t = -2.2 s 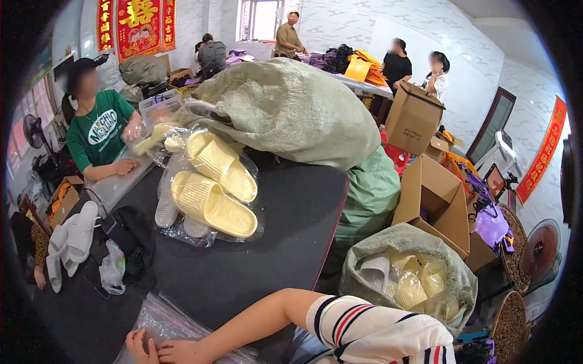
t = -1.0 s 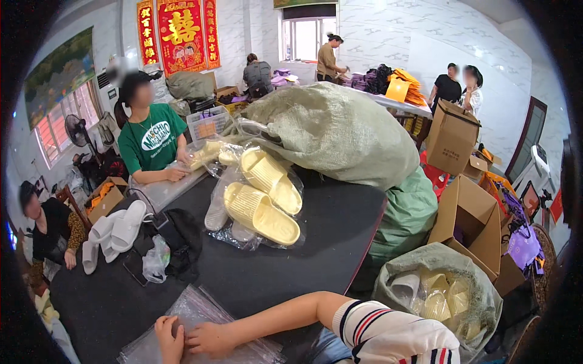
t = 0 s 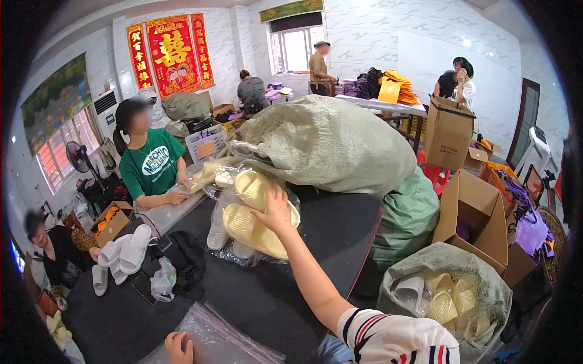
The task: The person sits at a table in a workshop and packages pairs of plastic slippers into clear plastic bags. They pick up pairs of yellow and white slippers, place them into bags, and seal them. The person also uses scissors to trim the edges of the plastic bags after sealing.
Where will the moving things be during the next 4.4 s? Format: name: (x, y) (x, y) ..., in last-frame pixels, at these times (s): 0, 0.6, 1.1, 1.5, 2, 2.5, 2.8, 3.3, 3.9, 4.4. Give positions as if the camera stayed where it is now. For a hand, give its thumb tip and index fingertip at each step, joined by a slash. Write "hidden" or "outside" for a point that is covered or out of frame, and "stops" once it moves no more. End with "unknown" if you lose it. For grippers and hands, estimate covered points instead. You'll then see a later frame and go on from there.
pair of yellow slippers: (259, 213) (257, 214) (258, 215) (254, 216) (195, 275) (201, 341) (202, 338) (203, 331) (210, 340) (210, 340)
clear plastic bag: (258, 216) (256, 217) (258, 218) (254, 219) (197, 276) (200, 336) (200, 333) (202, 322) (210, 326) (211, 329)
left hand: (188, 342)/(183, 334) (189, 343)/(183, 333) (189, 342)/(183, 333) (189, 343)/(183, 333) (183, 342)/(177, 332) (141, 339)/(153, 325) (135, 339)/(150, 325) (143, 319)/(153, 311) stops
right hand: (252, 213)/(268, 184) (256, 205)/(280, 186) (264, 195)/(273, 200) (252, 197)/(256, 207) (184, 253)/(192, 263) (202, 286)/(197, 275) (213, 293)/(216, 282) (204, 289)/(199, 285) (191, 291)/(194, 292) (188, 294)/(187, 292)

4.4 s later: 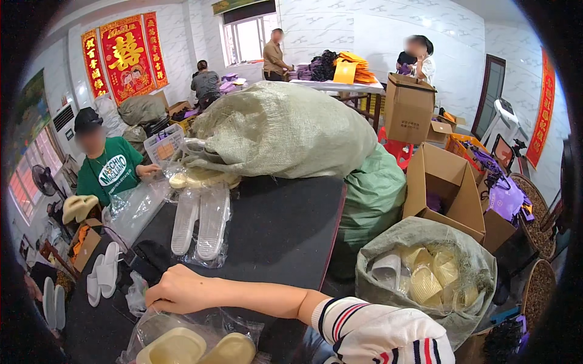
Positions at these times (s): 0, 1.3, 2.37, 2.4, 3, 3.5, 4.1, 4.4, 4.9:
pair of yellow slippers: (194, 350) (193, 348) (192, 355) (190, 357) outside outside (210, 271) (222, 255) (204, 271)
clear plastic bag: (193, 339) (191, 335) (186, 345) (185, 349) (195, 356) (200, 348) (184, 347) (192, 347) (198, 353)
left hand: (130, 337)/(137, 328) (132, 337)/(137, 330) (132, 347)/(135, 341) (132, 351)/(134, 344) (135, 362)/(144, 358) (142, 352)/(149, 346) (131, 362)/(136, 356) (136, 363)/(137, 357) (138, 363)/(139, 358)
right hand: (158, 308)/(157, 305) (199, 320)/(200, 309) (176, 344)/(182, 353) (176, 347)/(180, 356) outside/(185, 358) (215, 359)/(197, 363) (214, 258)/(204, 257) (227, 239)/(216, 230) (194, 270)/(179, 257)

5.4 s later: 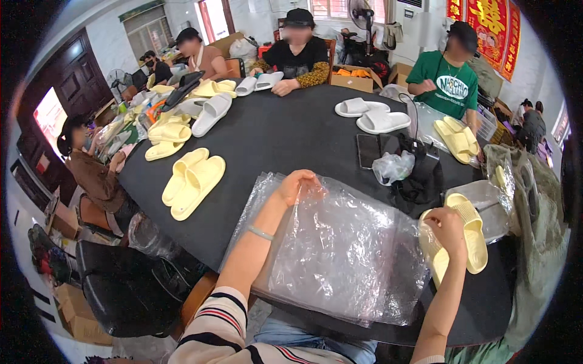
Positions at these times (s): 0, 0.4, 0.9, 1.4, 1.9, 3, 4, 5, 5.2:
pair of yellow slippers: (454, 238) (454, 238) (454, 238) (454, 238) (454, 238) (418, 235) (343, 259) (237, 206) (233, 200)
clear plastic bag: (351, 248) (347, 243) (314, 253) (318, 253) (314, 250) stops
left hand: (308, 172)/(314, 180) (306, 160)/(310, 167) (268, 176)/(268, 172) (285, 234)/(285, 210) (287, 234)/(284, 210) (279, 231)/(278, 209) (330, 257)/(335, 251) (244, 241)/(232, 214) (238, 233)/(224, 208)
right hand: (429, 221)/(430, 220) (431, 214)/(432, 213) (400, 221)/(397, 217) (329, 292)/(324, 257) (373, 267)/(373, 237) (439, 223)/(447, 194) (370, 226)/(361, 225) (373, 237)/(368, 232) (374, 238)/(368, 232)

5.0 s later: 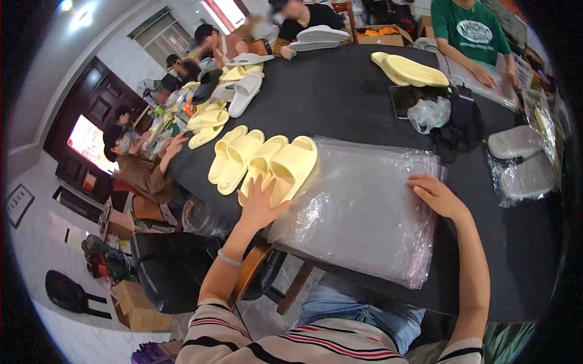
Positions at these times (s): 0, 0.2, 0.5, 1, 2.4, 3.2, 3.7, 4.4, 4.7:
pair of yellow slippers: (279, 171) (275, 167) (252, 162) (235, 155) (221, 152) stops
left hand: (289, 205)/(276, 180) (283, 198)/(268, 176) (258, 191)/(247, 171) (238, 180)/(228, 166) (314, 163)/(301, 145) (305, 167)/(294, 148) (328, 154)/(323, 137) unknown
right hand: (417, 190)/(412, 185) (418, 191)/(412, 185) (418, 191)/(412, 184) (418, 192)/(412, 184) (420, 192)/(416, 181) (421, 174)/(433, 151) (416, 185)/(418, 165) (541, 187)/(554, 208) (525, 177)/(536, 194)

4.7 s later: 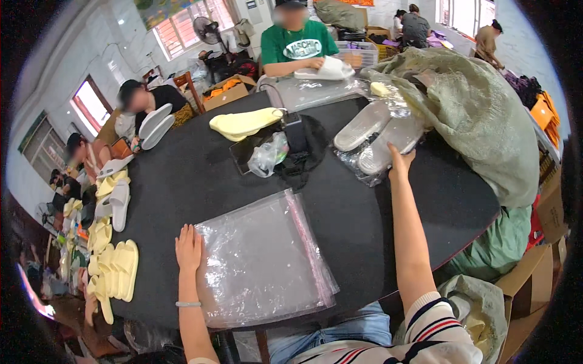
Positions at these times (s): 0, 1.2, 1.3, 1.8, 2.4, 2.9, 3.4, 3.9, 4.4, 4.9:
pair of light grey slippers: (377, 136) (226, 263) (234, 260) stops
clear plastic bag: (375, 140) (235, 260) (237, 261) (247, 256) (246, 254) (244, 254) (244, 253) (252, 254) (261, 251) (252, 257)
left hand: (199, 234)/(192, 225) (186, 227)/(195, 224) (186, 227)/(195, 224) (183, 234)/(185, 230) (187, 235)/(184, 225) (190, 234)/(188, 221) (184, 231)/(189, 224) (194, 234)/(195, 226) (194, 233)/(194, 225) (198, 237)/(194, 224)
right hand: (392, 143)/(414, 145) (289, 297)/(266, 291) (290, 280)/(270, 268) (305, 233)/(314, 226) (302, 248)/(292, 235) (282, 302)/(264, 296) (276, 296)/(267, 294) (281, 311)/(278, 307) (328, 201)/(335, 199) (288, 238)/(272, 226)

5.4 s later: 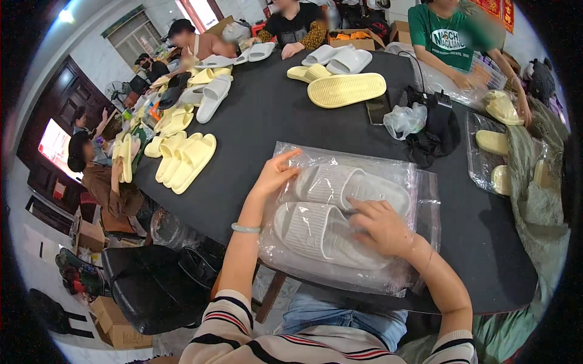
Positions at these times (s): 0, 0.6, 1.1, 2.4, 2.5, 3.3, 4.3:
pair of light grey slippers: (339, 213) (378, 219) (493, 181) (373, 213) (373, 212) (378, 225) (216, 169)
clear plastic bag: (353, 215) (354, 213) (351, 213) (333, 215) stops
left hand: (298, 169)/(299, 152) (297, 169)/(301, 152) (292, 168)/(295, 149) (289, 183)/(281, 158) (287, 189)/(279, 162) (365, 222)/(376, 192) (200, 116)/(185, 128)
right hand: (359, 238)/(351, 220) (395, 224)/(382, 212) (510, 184)/(508, 171) (361, 232)/(364, 201) (360, 232)/(364, 201) (375, 228)/(377, 216) (371, 241)/(364, 220)

